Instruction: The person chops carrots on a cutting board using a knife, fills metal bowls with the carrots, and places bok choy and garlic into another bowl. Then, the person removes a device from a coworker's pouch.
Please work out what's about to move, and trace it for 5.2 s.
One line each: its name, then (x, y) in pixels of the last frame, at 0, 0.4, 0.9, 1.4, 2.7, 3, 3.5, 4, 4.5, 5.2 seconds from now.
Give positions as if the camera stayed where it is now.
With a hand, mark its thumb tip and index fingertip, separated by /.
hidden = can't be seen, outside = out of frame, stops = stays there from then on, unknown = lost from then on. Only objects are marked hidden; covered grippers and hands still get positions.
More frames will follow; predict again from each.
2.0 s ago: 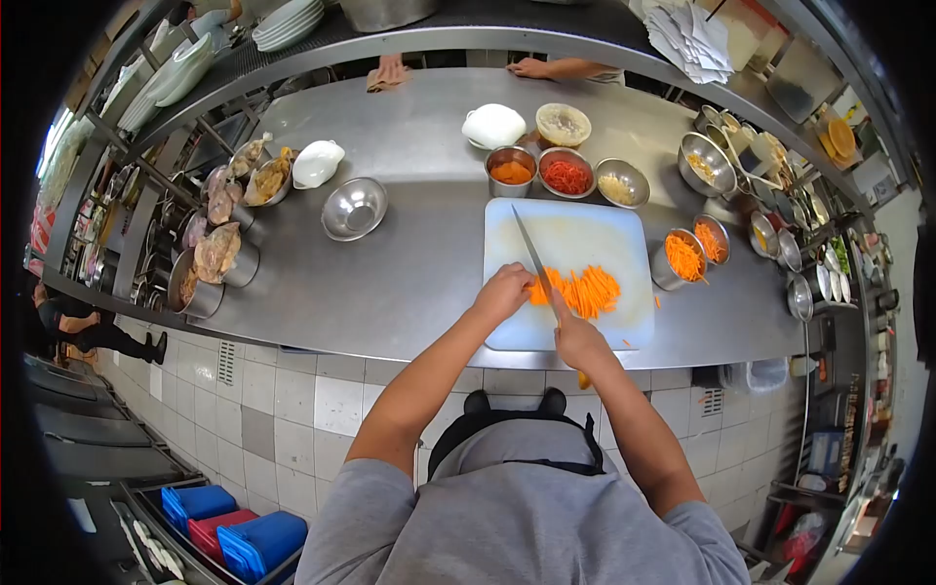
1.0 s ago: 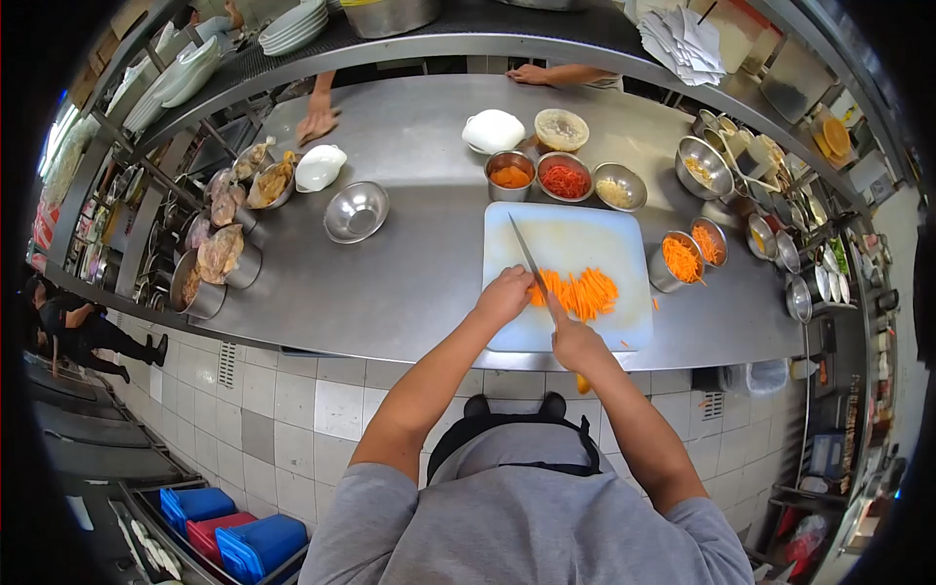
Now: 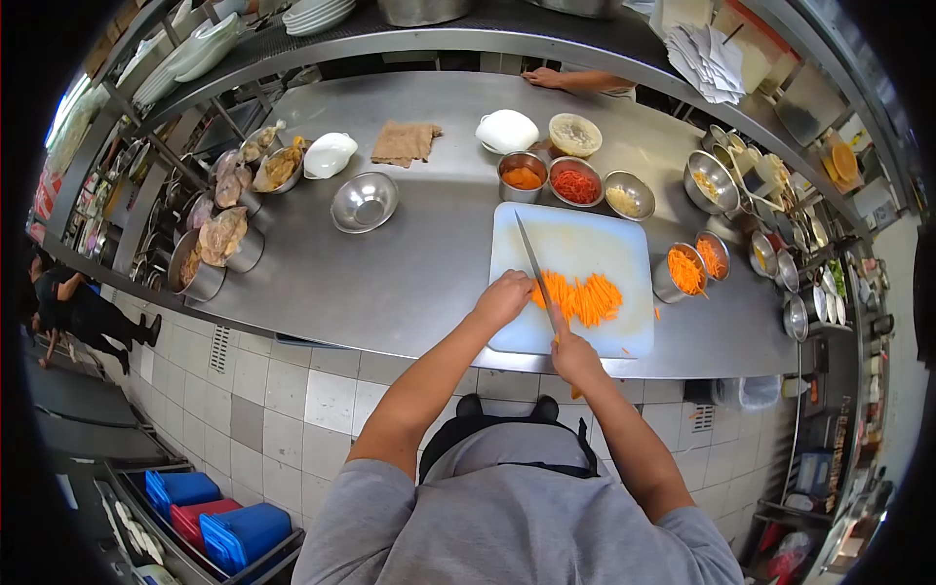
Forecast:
knife with yellow handle: (547, 300) (546, 300) (553, 316) (544, 301) (541, 303) (587, 320) (635, 318) (643, 316) (644, 334) (668, 343)
pile of carrot strips: (582, 297) (582, 297) (582, 297) (582, 297) (582, 297) (606, 299) (627, 296) (645, 292) (644, 291) (620, 283)
left hand: (529, 294)/(530, 292) (528, 293)/(530, 291) (528, 295)/(527, 295) (526, 296)/(526, 295) (527, 297)/(529, 296) (564, 300)/(566, 297) (641, 360)/(650, 328) (635, 341)/(637, 311) (630, 315)/(628, 282) (615, 308)/(602, 271)
right hand: (558, 346)/(560, 304) (557, 341)/(559, 300) (560, 354)/(560, 311) (554, 343)/(555, 302) (546, 353)/(552, 312) (587, 359)/(598, 320) (646, 358)/(641, 316) (663, 356)/(668, 307) (668, 356)/(669, 313) (672, 388)/(689, 350)

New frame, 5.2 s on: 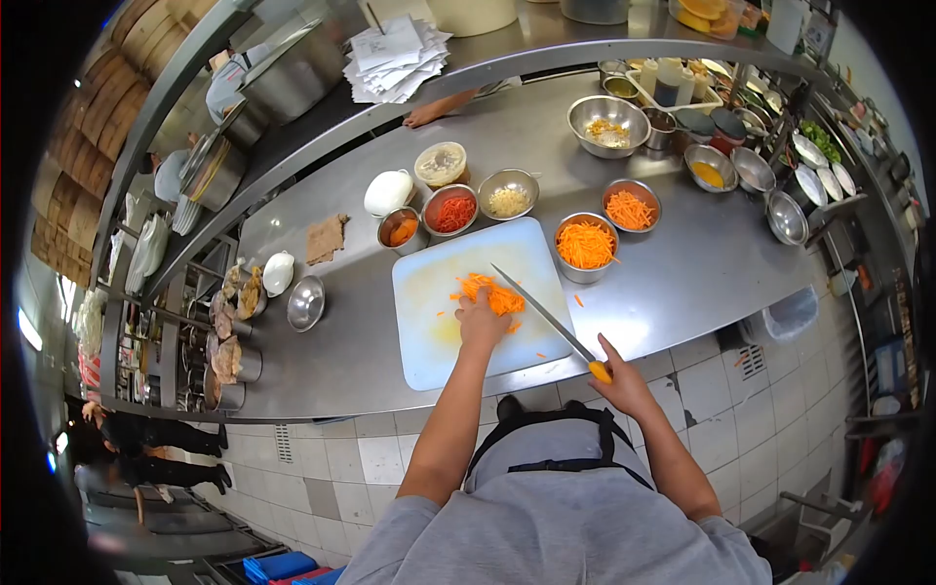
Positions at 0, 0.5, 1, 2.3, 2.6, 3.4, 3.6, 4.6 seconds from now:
knife with yellow handle: (569, 336) (577, 335) (577, 349) (573, 340) (578, 326) (523, 334) (556, 348) (494, 355)
pile of carrot strips: (490, 297) (501, 303) (501, 303) (501, 303) (501, 303) (451, 320) (463, 320) (449, 316)
left hand: (508, 318)/(482, 288) (442, 305)/(445, 285) (584, 244)/(591, 228) (623, 254)/(615, 224) (459, 257)/(453, 248) (449, 302)/(420, 280) (462, 294)/(441, 269) (473, 315)/(461, 305)
right hand: (592, 383)/(602, 335) (600, 384)/(611, 337) (593, 387)/(602, 339) (596, 386)/(603, 339) (594, 371)/(596, 339) (556, 372)/(548, 344) (569, 395)/(575, 371) (505, 383)/(507, 360)

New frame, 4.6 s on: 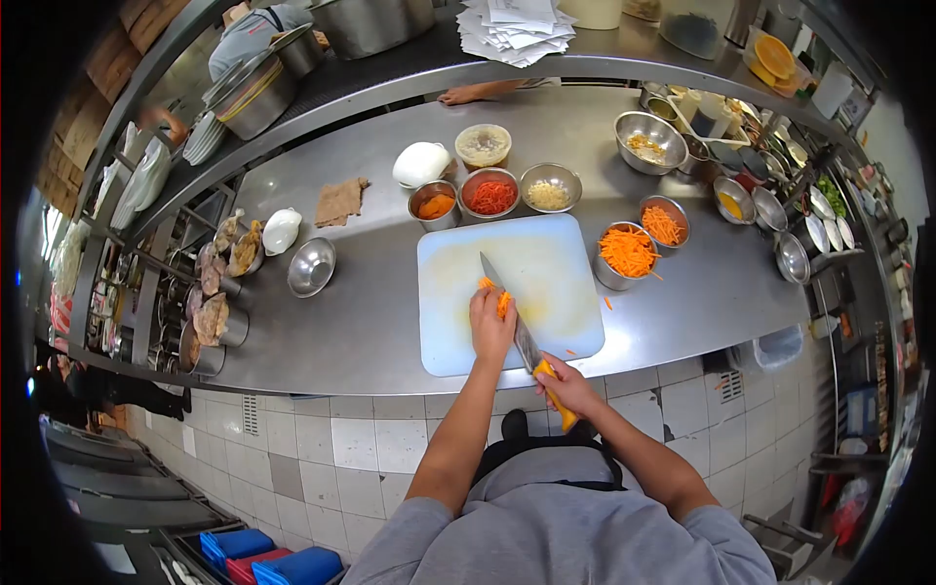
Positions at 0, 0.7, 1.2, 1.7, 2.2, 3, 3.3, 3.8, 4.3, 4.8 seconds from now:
knife with yellow handle: (528, 347) (599, 328) (662, 292) (674, 307) (687, 321) (682, 334) (630, 349) (573, 347) (531, 367) (577, 358)
pile of carrot strips: (497, 300) (592, 256) (665, 239) hidden hidden hidden hidden hidden hidden hidden
left hand: (513, 303)/(501, 290) (590, 262)/(587, 250) (654, 249)/(653, 237) (643, 223)/(639, 205) (652, 248)/(645, 239) (650, 279)/(643, 245) (535, 322)/(499, 292) (517, 309)/(507, 289) (493, 308)/(476, 290) (543, 286)/(549, 257)
right hand: (538, 376)/(538, 353) (602, 354)/(602, 328) (666, 325)/(665, 306) unknown

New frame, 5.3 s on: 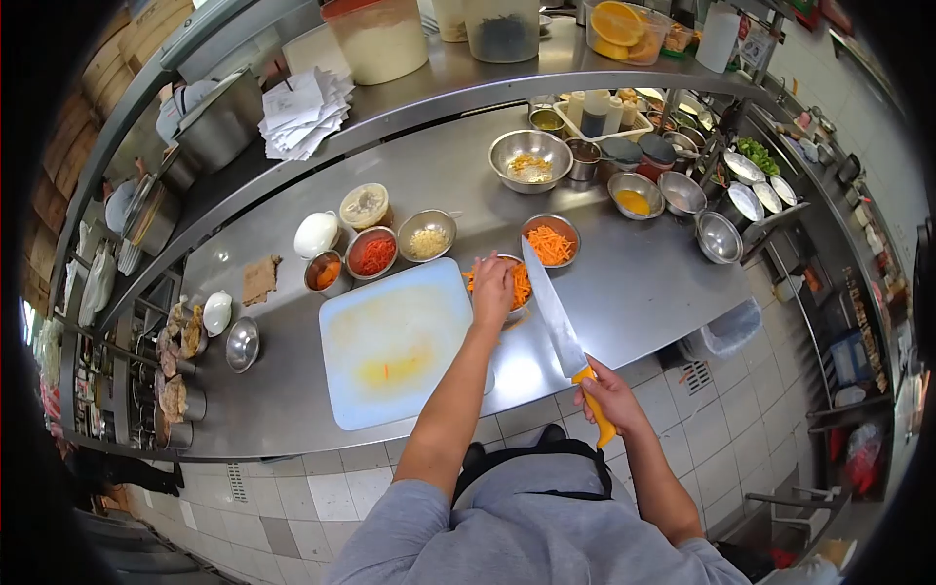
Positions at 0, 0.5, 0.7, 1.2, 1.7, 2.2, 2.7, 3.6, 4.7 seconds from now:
knife with yellow handle: (569, 347) (577, 341) (544, 362) (526, 386) (529, 400) (534, 411) (541, 411) (612, 378) (557, 348)
left hand: (506, 270)/(511, 263) (387, 370)/(378, 356) (399, 385)/(387, 371) (461, 399)/(448, 380) (453, 392)/(443, 383) (456, 394)/(453, 392) (459, 390)/(459, 386) (461, 383)/(457, 383) (442, 315)/(431, 300)
right hand: (583, 383)/(580, 357) (609, 379)/(597, 362) (574, 387)/(563, 376) (554, 407)/(544, 399) (559, 418)/(549, 413) (565, 425)/(556, 422) (573, 422)/(561, 420) (640, 410)/(630, 397) (584, 396)/(577, 374)

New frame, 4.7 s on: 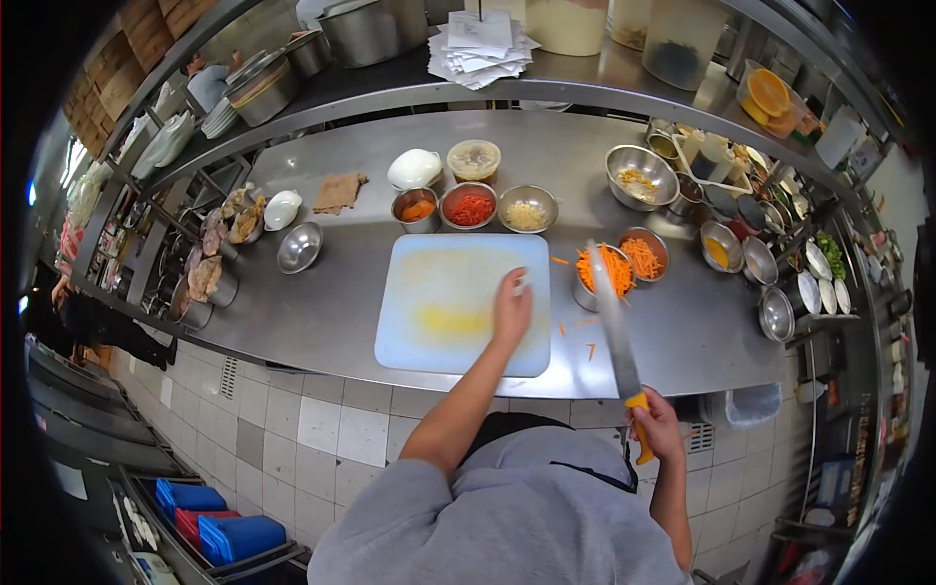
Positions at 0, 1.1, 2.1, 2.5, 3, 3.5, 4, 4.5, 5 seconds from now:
knife with yellow handle: (622, 357) (451, 298) stops
tall steel container of carrot strips: (601, 275) (601, 275) (601, 275) (601, 275) (602, 277) (658, 308) stops
left hand: (529, 288)/(524, 270) (592, 278)/(586, 253) (602, 282)/(594, 259) (601, 278)/(598, 262) (560, 269)/(564, 257) (591, 328)/(595, 311) (585, 406)/(594, 409) (572, 402)/(592, 406) (576, 398)/(590, 401)
right hand: (634, 409)/(634, 386) (619, 307)/(624, 297) (606, 284)/(599, 258) (612, 269)/(604, 249) (625, 283)/(634, 279) (677, 320)/(682, 328) (595, 347)/(585, 334) (595, 334)/(591, 319) (586, 414)/(579, 403)

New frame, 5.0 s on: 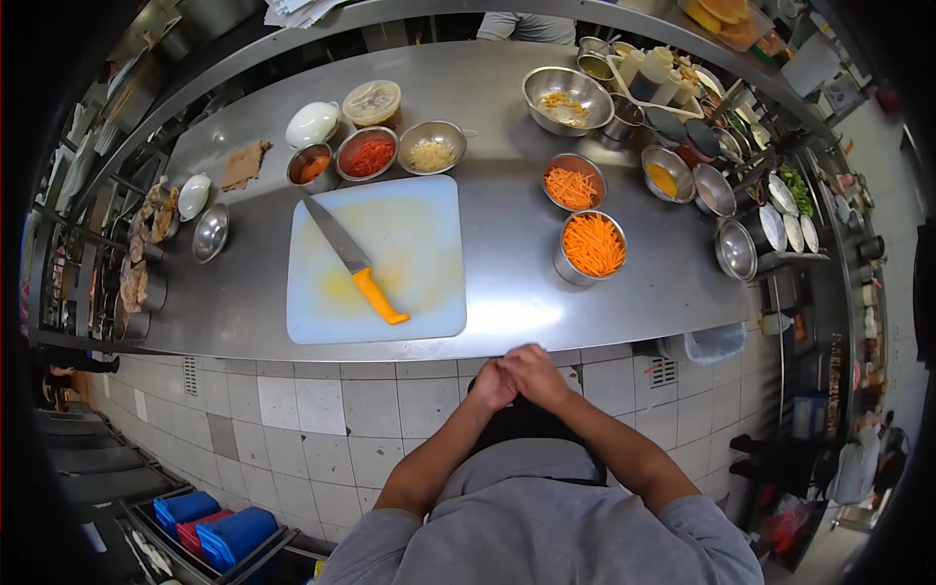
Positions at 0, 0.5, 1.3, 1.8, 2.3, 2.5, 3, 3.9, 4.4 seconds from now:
tall steel container of carrot strips: (591, 247) (591, 247) (550, 242) (544, 249) (544, 249) (544, 249) (544, 249) (544, 249) (557, 264)
steel bowl of shredded carrot: (573, 183) (573, 183) (573, 183) (594, 208) (596, 221) (606, 208) (554, 232) (548, 237) (559, 251)
left hand: (505, 354)/(521, 356) (537, 319)/(543, 336) (583, 258)/(584, 243) (549, 225)/(554, 211) (550, 238)/(541, 211) (521, 231)/(508, 202) (524, 224)/(517, 193) (483, 209)/(487, 202) (496, 258)/(506, 253)
right hand: (514, 375)/(504, 363) (611, 335)/(610, 325) (607, 242)/(602, 230) (604, 243)/(611, 233) (620, 229)/(620, 225) (633, 215)/(626, 213) (582, 213)/(585, 187) (605, 225)/(595, 220) (584, 274)/(577, 267)

